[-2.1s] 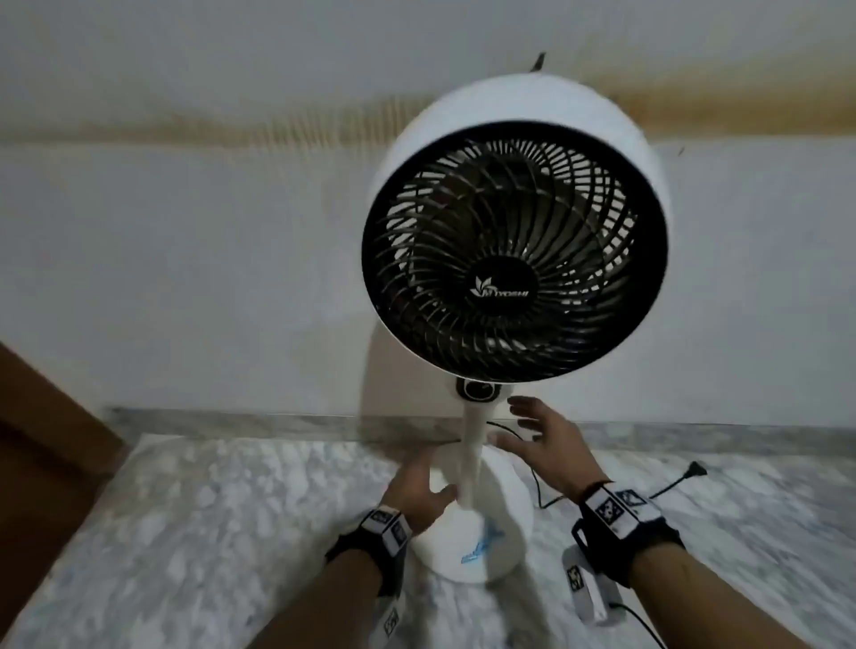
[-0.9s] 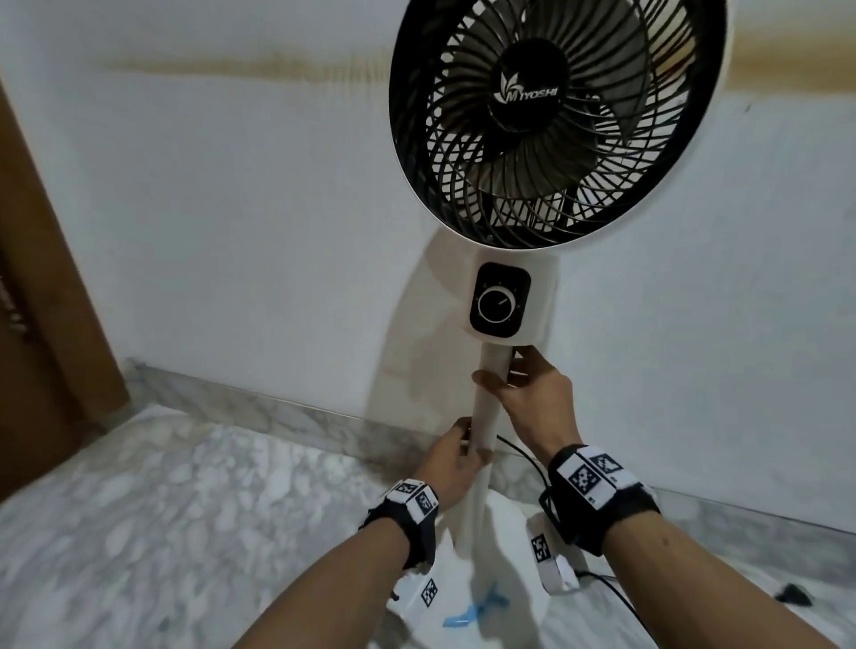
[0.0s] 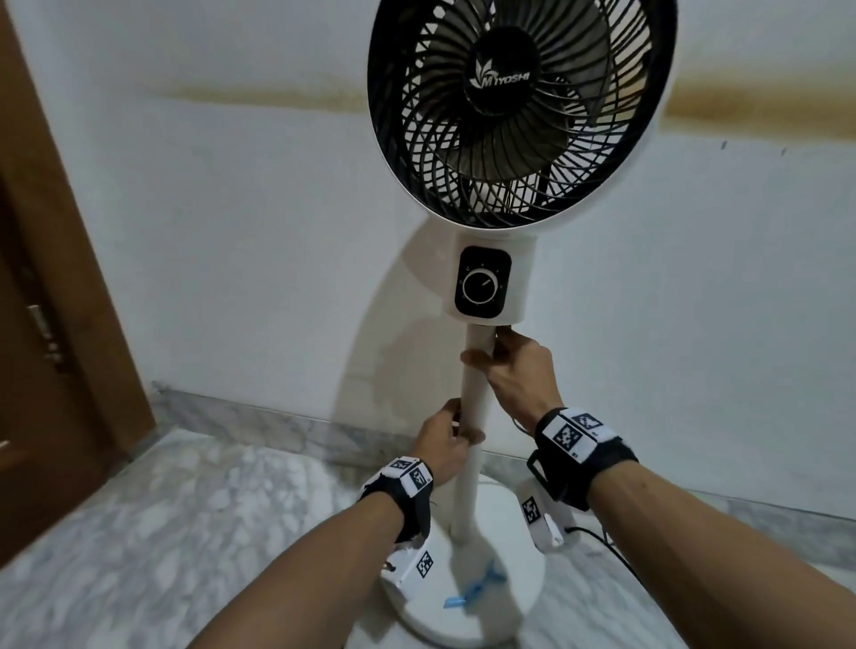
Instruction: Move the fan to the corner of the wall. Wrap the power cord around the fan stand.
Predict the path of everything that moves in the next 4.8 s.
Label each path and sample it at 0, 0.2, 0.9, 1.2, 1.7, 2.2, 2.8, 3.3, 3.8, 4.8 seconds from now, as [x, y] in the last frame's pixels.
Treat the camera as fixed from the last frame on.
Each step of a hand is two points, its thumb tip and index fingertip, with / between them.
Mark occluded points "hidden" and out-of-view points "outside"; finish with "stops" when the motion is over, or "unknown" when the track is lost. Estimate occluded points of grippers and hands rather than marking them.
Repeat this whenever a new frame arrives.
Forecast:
white pedestal fan: [480, 286] [420, 274] [222, 252] [177, 247] [137, 246] [125, 262] [111, 266] [100, 265] [89, 264] [89, 264]
black power cord: [522, 430] [449, 418] [217, 381] [221, 449] [199, 447] [145, 374] [140, 378] [137, 377] [167, 379] [212, 332]
blue zip tie: [476, 587] [422, 578] [232, 528] [193, 521] [150, 503] [148, 514] stops
left hand: [482, 436]/[477, 411] [426, 423]/[425, 402] [240, 392]/[250, 372] [208, 383]/[214, 363] [164, 374]/[175, 354] [160, 386]/[166, 369] [155, 394]/[164, 371] [149, 392]/[147, 386] [142, 353]/[159, 349] [136, 309]/[141, 331]
right hand: [465, 353]/[476, 349] [406, 341]/[420, 338] [204, 306]/[226, 305] [171, 301]/[193, 305] [125, 298]/[152, 299] [125, 313]/[146, 320] [116, 322]/[142, 316] [125, 317]/[148, 306] [178, 359]/[169, 330] [219, 336]/[199, 341]

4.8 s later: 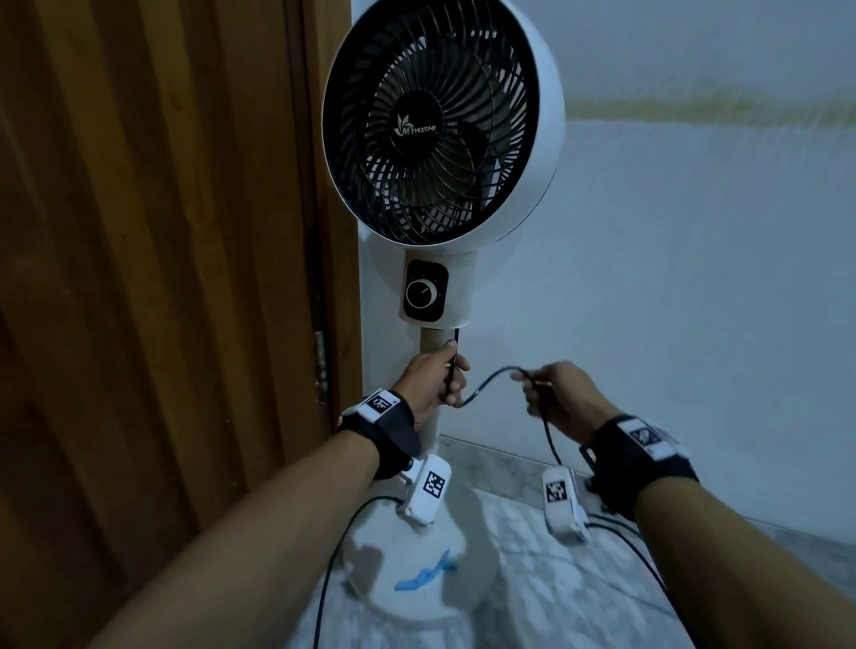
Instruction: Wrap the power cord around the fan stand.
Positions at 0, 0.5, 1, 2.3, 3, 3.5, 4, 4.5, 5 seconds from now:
black power cord: [519, 371] [495, 405] [487, 444] [480, 435] [492, 353] [472, 389] [468, 389] [463, 366] [464, 366]
left hand: [454, 343]/[465, 369] [472, 344]/[479, 349] [456, 343]/[472, 346] [461, 333]/[470, 337] [465, 339]/[482, 361] [465, 343]/[474, 343] [455, 335]/[470, 347] [451, 339]/[473, 356] [451, 349]/[456, 355]
right hand: [534, 377]/[513, 382] [497, 384]/[488, 387] [489, 449]/[495, 487] [491, 468]/[482, 502] [495, 346]/[490, 341] [489, 413]/[470, 372] [502, 465]/[507, 504] [490, 356]/[490, 346] [501, 359]/[495, 356]

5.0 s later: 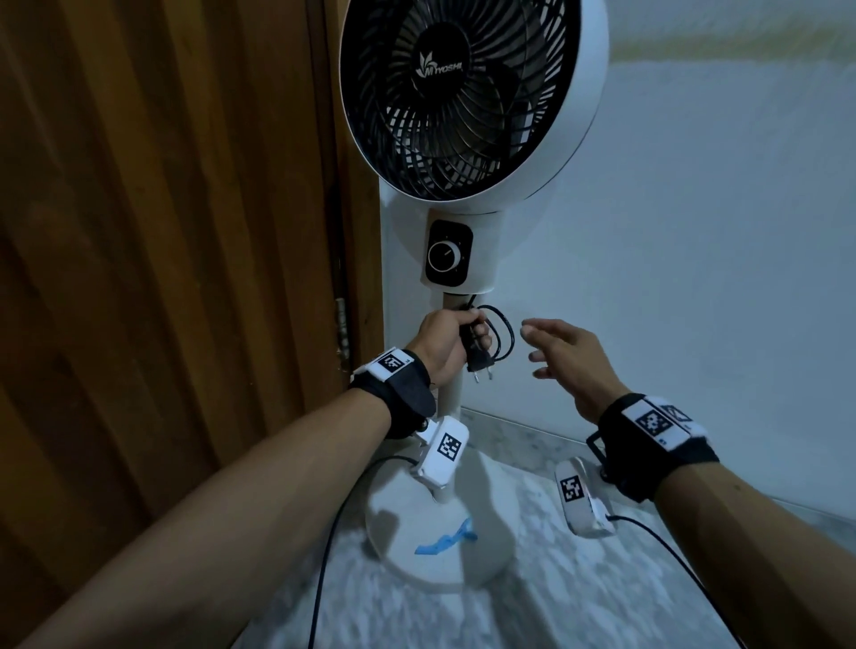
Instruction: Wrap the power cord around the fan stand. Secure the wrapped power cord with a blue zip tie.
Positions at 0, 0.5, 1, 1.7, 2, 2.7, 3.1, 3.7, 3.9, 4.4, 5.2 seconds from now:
black power cord: [488, 335] [480, 335] [476, 330] [472, 336] [473, 339] [476, 341] [475, 342] [482, 346] [480, 341] [475, 349] [470, 352]
blue zip tie: [447, 541] [447, 541] [447, 541] [447, 541] [447, 541] [445, 538] [456, 448] [527, 379] [521, 386] [505, 431] [526, 359]
left hand: [475, 316]/[480, 322] [469, 312]/[477, 325] [460, 323]/[467, 332] [448, 327]/[457, 336] [447, 330]/[453, 342] [449, 336]/[453, 351] [452, 335]/[456, 348] [462, 339]/[475, 332] [462, 335]/[474, 325] [463, 339]/[464, 324] [459, 342]/[454, 335]
right hand: [528, 327]/[522, 324] [500, 319]/[481, 331] [494, 313]/[482, 326] [500, 341]/[488, 342] [488, 408]/[475, 407] [466, 534]/[466, 520] [479, 478]/[481, 466] [574, 372]/[563, 376] [562, 368]/[555, 372] [529, 391]/[523, 412] [556, 376]/[549, 383]

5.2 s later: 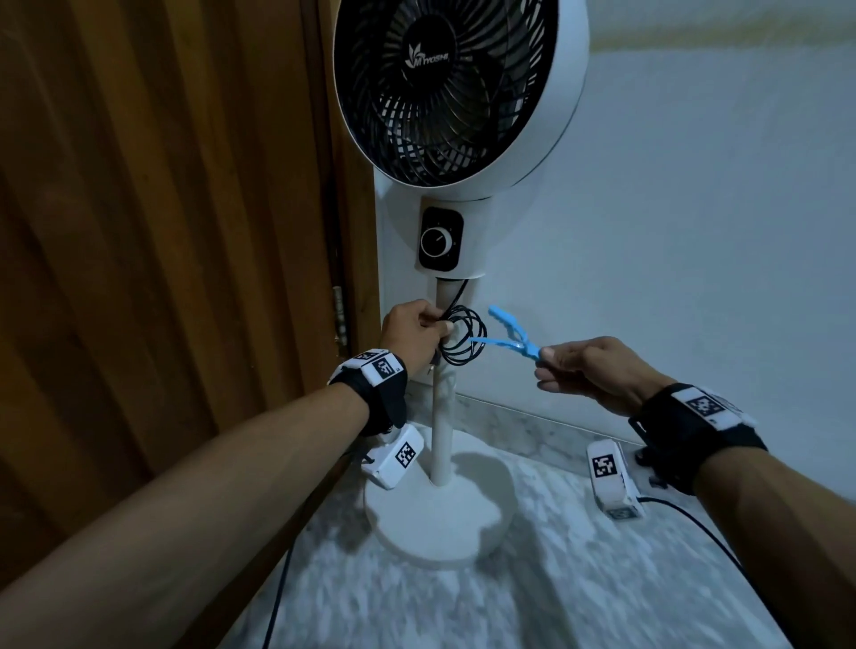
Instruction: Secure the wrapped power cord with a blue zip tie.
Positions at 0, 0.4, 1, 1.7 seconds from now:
black power cord: [461, 335] [475, 334] [467, 335] [480, 344]
blue zip tie: [512, 337] [484, 306] [471, 311] [469, 321]
left hand: [451, 325]/[446, 319] [466, 324]/[458, 319] [467, 322]/[459, 315] [481, 347]/[477, 330]
right hand: [544, 356]/[538, 363] [512, 326]/[510, 332] [481, 299]/[486, 318] [507, 316]/[499, 327]

